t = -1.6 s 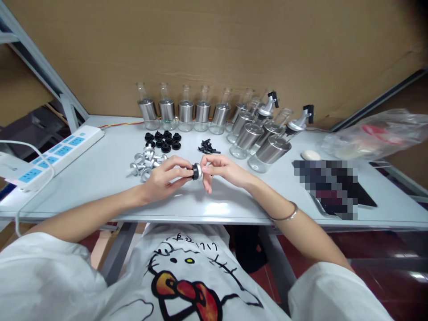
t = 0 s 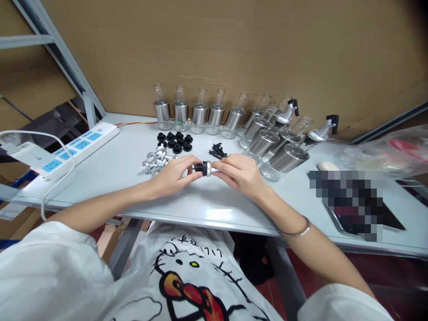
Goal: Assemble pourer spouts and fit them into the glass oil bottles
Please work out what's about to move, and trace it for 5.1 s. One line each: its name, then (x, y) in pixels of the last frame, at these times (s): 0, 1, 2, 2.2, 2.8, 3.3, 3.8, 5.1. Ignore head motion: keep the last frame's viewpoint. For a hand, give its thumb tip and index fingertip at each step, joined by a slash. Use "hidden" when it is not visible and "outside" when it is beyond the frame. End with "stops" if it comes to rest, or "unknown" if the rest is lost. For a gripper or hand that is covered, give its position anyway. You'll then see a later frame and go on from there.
black ribbed stopper: (201, 168) (200, 181) (201, 185) (201, 185) (207, 180) (210, 187) (210, 184) (205, 178)
silver pourer spout: (210, 169) (207, 181) (209, 184) (209, 185) (214, 179) hidden hidden hidden
left hand: (202, 172)/(202, 170) (204, 185)/(193, 188) (206, 196)/(192, 189) (205, 197)/(190, 189) (202, 184)/(193, 185) (205, 191)/(195, 190) (207, 186)/(198, 190) (205, 180)/(197, 169)
right hand: (213, 173)/(209, 168) (206, 185)/(211, 190) (208, 184)/(214, 195) (208, 185)/(213, 195) (211, 175)/(208, 184) (205, 178)/(206, 187) (207, 176)/(210, 185) (207, 172)/(207, 173)

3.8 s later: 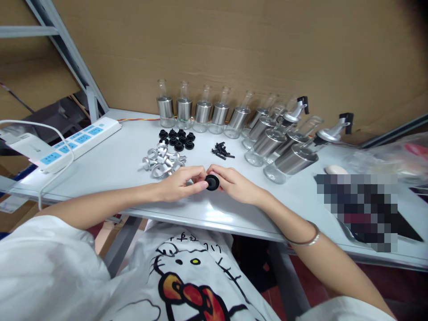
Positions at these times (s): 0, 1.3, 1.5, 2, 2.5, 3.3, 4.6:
black ribbed stopper: (211, 183) (207, 176) (207, 176) (208, 171) (209, 174) (206, 184) (204, 190)
left hand: (208, 184)/(199, 188) (206, 178)/(199, 166) (208, 178)/(202, 167) (208, 175)/(204, 165) (208, 178)/(210, 170) (208, 191)/(219, 184) (201, 194)/(216, 193)
right hand: (209, 174)/(212, 183) (209, 170)/(209, 171) (209, 176)/(205, 171) (210, 178)/(207, 169) (210, 183)/(212, 173) (210, 193)/(213, 184) (211, 194)/(208, 186)

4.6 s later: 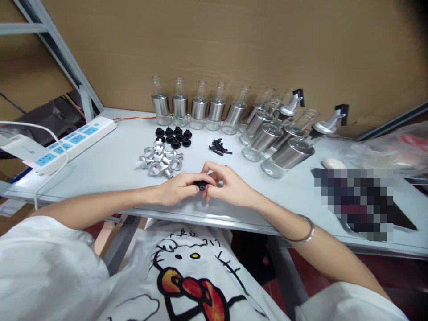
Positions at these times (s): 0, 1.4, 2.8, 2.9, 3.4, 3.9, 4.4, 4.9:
black ribbed stopper: (201, 186) (205, 178) (206, 188) (207, 188) (206, 189) (205, 188) (205, 183) (204, 180)
silver pourer spout: hidden (203, 166) (212, 179) (213, 179) (213, 178) (212, 177) (210, 170) (209, 169)
black spout lever: hidden hidden hidden hidden hidden (223, 151) (219, 154) (215, 158)
left hand: (198, 191)/(213, 190) (206, 185)/(198, 172) (207, 195)/(215, 186) (207, 194)/(214, 186) (207, 195)/(213, 186) (206, 193)/(213, 185) (205, 185)/(217, 179) (205, 182)/(218, 177)
right hand: (208, 191)/(205, 183) (209, 182)/(205, 173) (222, 157)/(218, 155) (222, 158)/(219, 155) (223, 156)/(219, 151) (224, 152)/(220, 151) (223, 154)/(234, 155) (217, 161)/(223, 159)

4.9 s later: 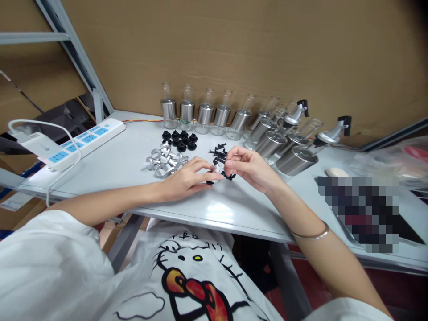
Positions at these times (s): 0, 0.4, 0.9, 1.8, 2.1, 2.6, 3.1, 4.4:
black ribbed stopper: (210, 183) (210, 183) (210, 182) (211, 189) (211, 197) (211, 202) (211, 194) (207, 181)
silver pourer spout: (215, 172) (215, 170) (216, 170) (218, 178) (220, 184) (220, 190) (216, 185) (213, 168)
black spout lever: (221, 161) (223, 158) (221, 162) (222, 170) (226, 178) (227, 184) (223, 179) (219, 159)
left hand: (211, 185)/(224, 180) (212, 188)/(223, 179) (212, 188)/(222, 178) (211, 193)/(221, 183) (211, 199)/(221, 194) (213, 203)/(228, 196) (214, 196)/(225, 172) (208, 183)/(217, 177)
right hand: (224, 165)/(229, 163) (229, 160)/(235, 161) (223, 166)/(228, 168) (227, 172)/(223, 187) (231, 181)/(212, 189) (233, 190)/(214, 192) (226, 185)/(215, 187) (220, 168)/(222, 174)

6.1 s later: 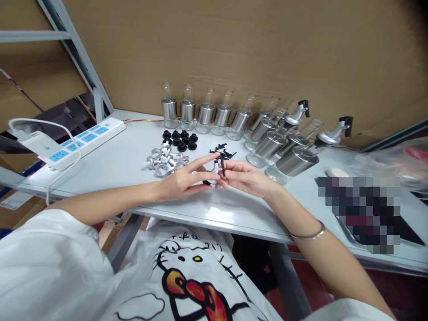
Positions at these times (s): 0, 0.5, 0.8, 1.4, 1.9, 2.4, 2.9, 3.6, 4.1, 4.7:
black ribbed stopper: (207, 182) (206, 179) (206, 181) (204, 182) (204, 186) (206, 186) (208, 187) (340, 115) (318, 108) (242, 74)
silver pourer spout: (215, 169) (214, 166) (215, 168) (213, 172) (213, 177) (214, 182) (215, 176) (379, 98) (344, 92) (172, 62)
black spout lever: (222, 163) (221, 161) (221, 162) (219, 166) (219, 169) (219, 176) (219, 167) outside (381, 72) (171, 51)
left hand: (209, 187)/(219, 179) (209, 183)/(220, 176) (208, 184)/(220, 178) (207, 185)/(215, 181) (209, 191)/(217, 186) (209, 197)/(218, 194) (211, 196)/(215, 181) (245, 159)/(262, 131) (170, 94)/(163, 78) (170, 88)/(170, 86)
right hand: (225, 173)/(222, 177) (224, 171)/(222, 177) (223, 171)/(222, 176) (221, 173)/(219, 181) (222, 178)/(209, 177) (217, 188)/(208, 182) (219, 178)/(209, 175) (367, 107)/(355, 97) (324, 108)/(324, 94) (167, 69)/(169, 67)

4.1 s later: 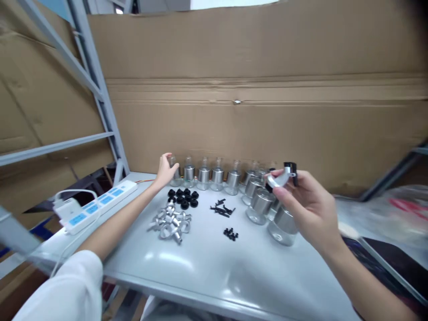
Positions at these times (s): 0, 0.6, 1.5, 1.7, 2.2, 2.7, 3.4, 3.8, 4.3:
black ribbed stopper: (270, 186) (221, 162) (178, 142) (178, 158) hidden hidden hidden hidden hidden
silver pourer spout: (280, 178) (178, 145) (180, 135) (179, 149) (168, 226) (178, 225) (180, 229) (181, 233) (168, 198)
black spout lever: (292, 170) (178, 140) (181, 128) (181, 140) (173, 210) (185, 212) (185, 218) (185, 221) (168, 185)
glass oil bottle with steel sleeve: (175, 173) (175, 173) (180, 168) (183, 190) (173, 266) (179, 258) (182, 261) (181, 265) (176, 235)
left hand: (176, 164)/(172, 153) (176, 158)/(176, 156) (182, 142)/(184, 142) (180, 155)/(184, 154) (170, 245)/(178, 221) (179, 247)/(186, 224) (183, 248)/(190, 229) (182, 252)/(190, 228) (168, 210)/(179, 195)
right hand: (272, 187)/(272, 178) (175, 149)/(176, 147) (176, 136)/(176, 136) (179, 146)/(177, 153) (168, 231)/(179, 229) (178, 231)/(186, 227) (186, 243)/(181, 230) (188, 245)/(172, 245) (193, 265)/(178, 232)

